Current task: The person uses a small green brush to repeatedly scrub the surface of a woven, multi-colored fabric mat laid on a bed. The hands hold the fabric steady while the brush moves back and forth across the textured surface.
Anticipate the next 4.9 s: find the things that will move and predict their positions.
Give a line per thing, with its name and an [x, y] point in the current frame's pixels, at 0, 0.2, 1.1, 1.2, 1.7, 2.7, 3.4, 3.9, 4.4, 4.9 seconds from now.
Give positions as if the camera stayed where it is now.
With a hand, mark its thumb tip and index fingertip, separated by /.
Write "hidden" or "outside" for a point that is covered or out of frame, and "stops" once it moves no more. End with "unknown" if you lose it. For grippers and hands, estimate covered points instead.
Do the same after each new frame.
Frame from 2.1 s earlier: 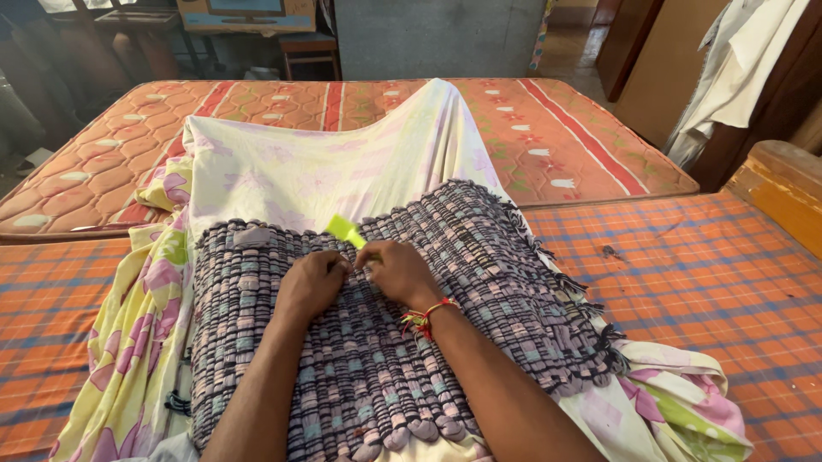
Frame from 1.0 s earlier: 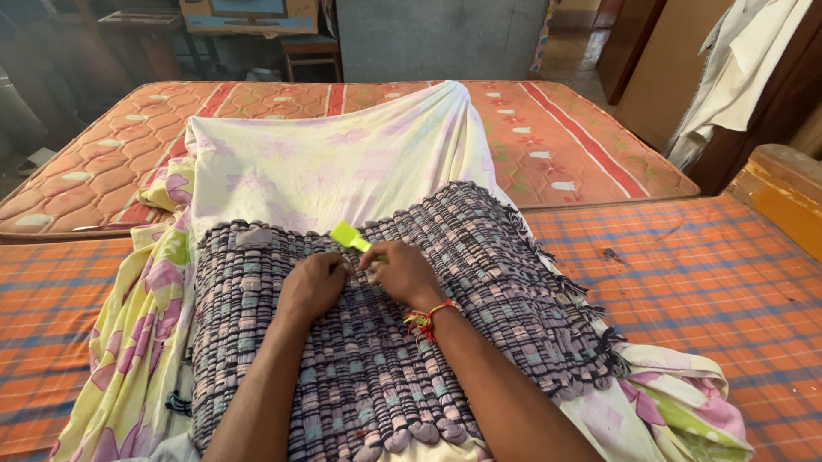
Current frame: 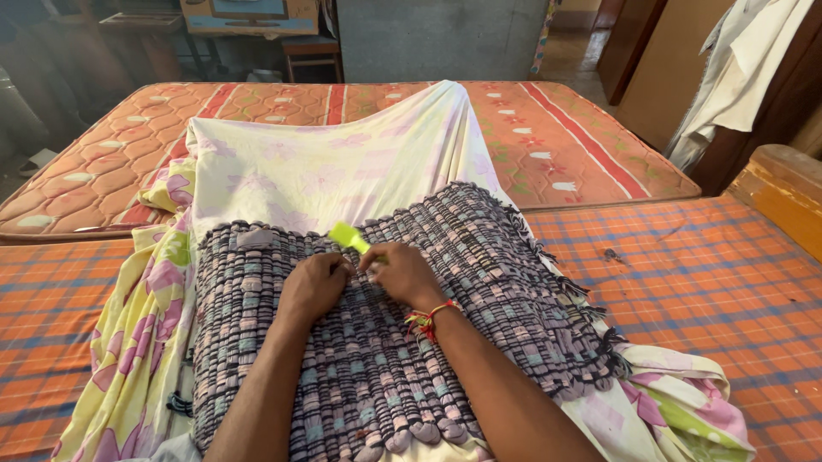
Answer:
small green brush: [360, 244] [373, 236] [380, 234] [374, 234] [355, 244] [349, 252] [371, 236] [365, 237] [363, 237] [343, 250]
right hand: [376, 267]/[364, 267] [384, 258]/[372, 260] [393, 261]/[378, 261] [385, 261]/[373, 262] [373, 266]/[360, 268] [370, 272]/[356, 275] [381, 257]/[369, 242] [377, 259]/[364, 249] [374, 255]/[360, 247] [364, 267]/[351, 265]

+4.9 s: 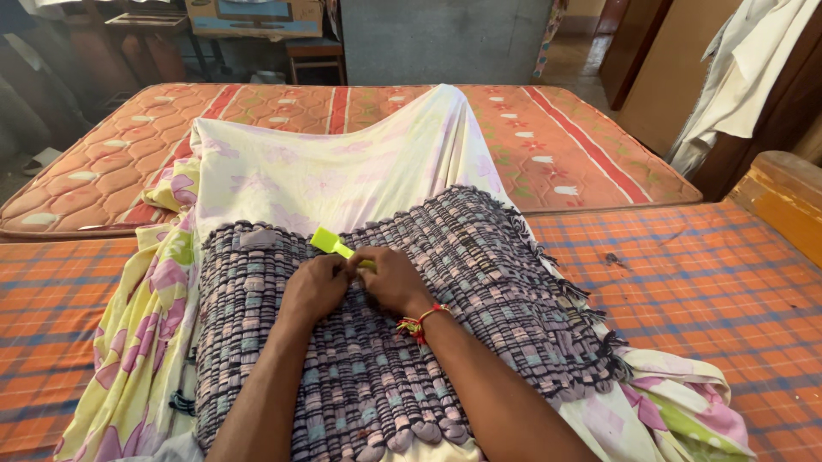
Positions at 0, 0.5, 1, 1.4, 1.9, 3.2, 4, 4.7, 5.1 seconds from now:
small green brush: [343, 250] [344, 251] [354, 246] [347, 251] [350, 253] [361, 251] [343, 267] [358, 267] [395, 237]
left hand: [351, 270]/[349, 269] [348, 269]/[347, 271] [350, 269]/[348, 269] [349, 271]/[347, 271] [348, 269]/[347, 271] [301, 239]/[314, 241] stops
right hand: [363, 267]/[351, 265] [368, 265]/[353, 267] [374, 264]/[361, 262] [371, 266]/[355, 269] [357, 276]/[349, 271] [345, 262]/[356, 249] [325, 281]/[337, 284] [329, 278]/[343, 297] [376, 242]/[366, 240]

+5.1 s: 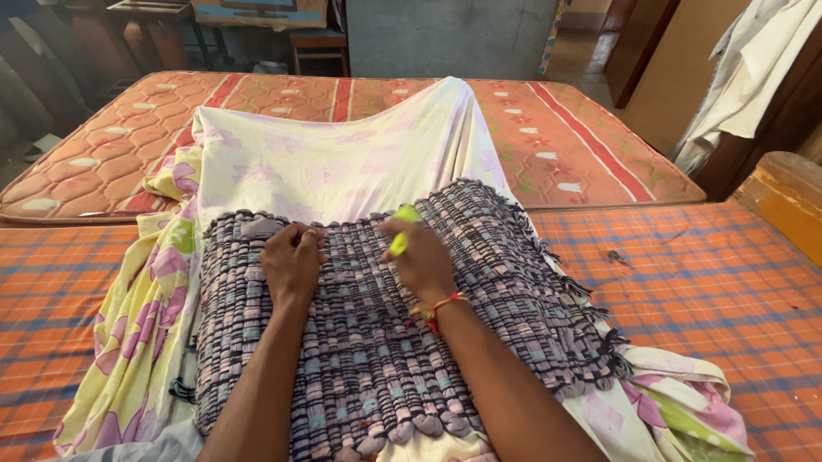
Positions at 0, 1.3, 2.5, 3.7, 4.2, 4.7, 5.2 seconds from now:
small green brush: [402, 231] [364, 250] [361, 267] [405, 231] [407, 230] [414, 229] [407, 237]
left hand: [309, 232]/[321, 237] [295, 222]/[311, 227] [292, 224]/[307, 225] [286, 225]/[302, 227] [287, 226]/[303, 228] stops
right hand: [383, 235]/[373, 233] [360, 243]/[360, 261] [342, 291]/[340, 274] [392, 230]/[387, 229] [398, 227]/[389, 225] [405, 228]/[395, 226] [400, 231]/[391, 232]

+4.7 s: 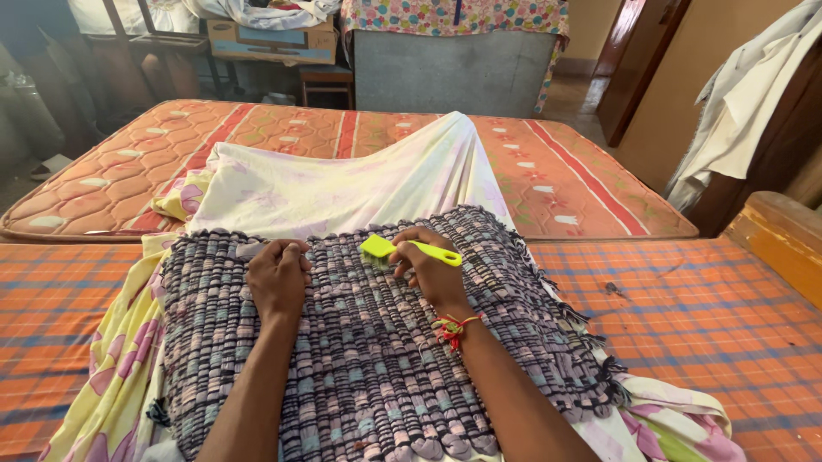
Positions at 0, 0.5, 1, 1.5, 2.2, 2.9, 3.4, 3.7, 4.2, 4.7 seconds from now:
right hand: [402, 247]/[392, 245] [398, 250]/[388, 251] [406, 245]/[398, 249] [418, 241]/[409, 243] [397, 246]/[388, 249] [395, 245]/[386, 244] [408, 243]/[400, 246] [410, 240]/[402, 246] [394, 237]/[386, 244] [394, 237]/[386, 243]

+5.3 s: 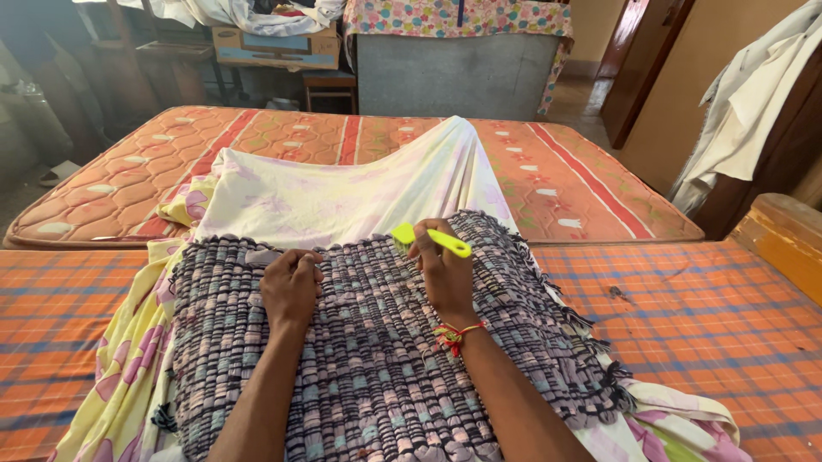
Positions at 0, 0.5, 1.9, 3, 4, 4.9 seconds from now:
small green brush: [430, 237] [437, 234] [422, 258] [389, 272] [415, 260] [426, 258]
right hand: [420, 228]/[413, 235] [430, 223]/[420, 230] [417, 250]/[403, 256] [392, 269]/[380, 274] [416, 253]/[409, 261] [417, 252]/[411, 261]

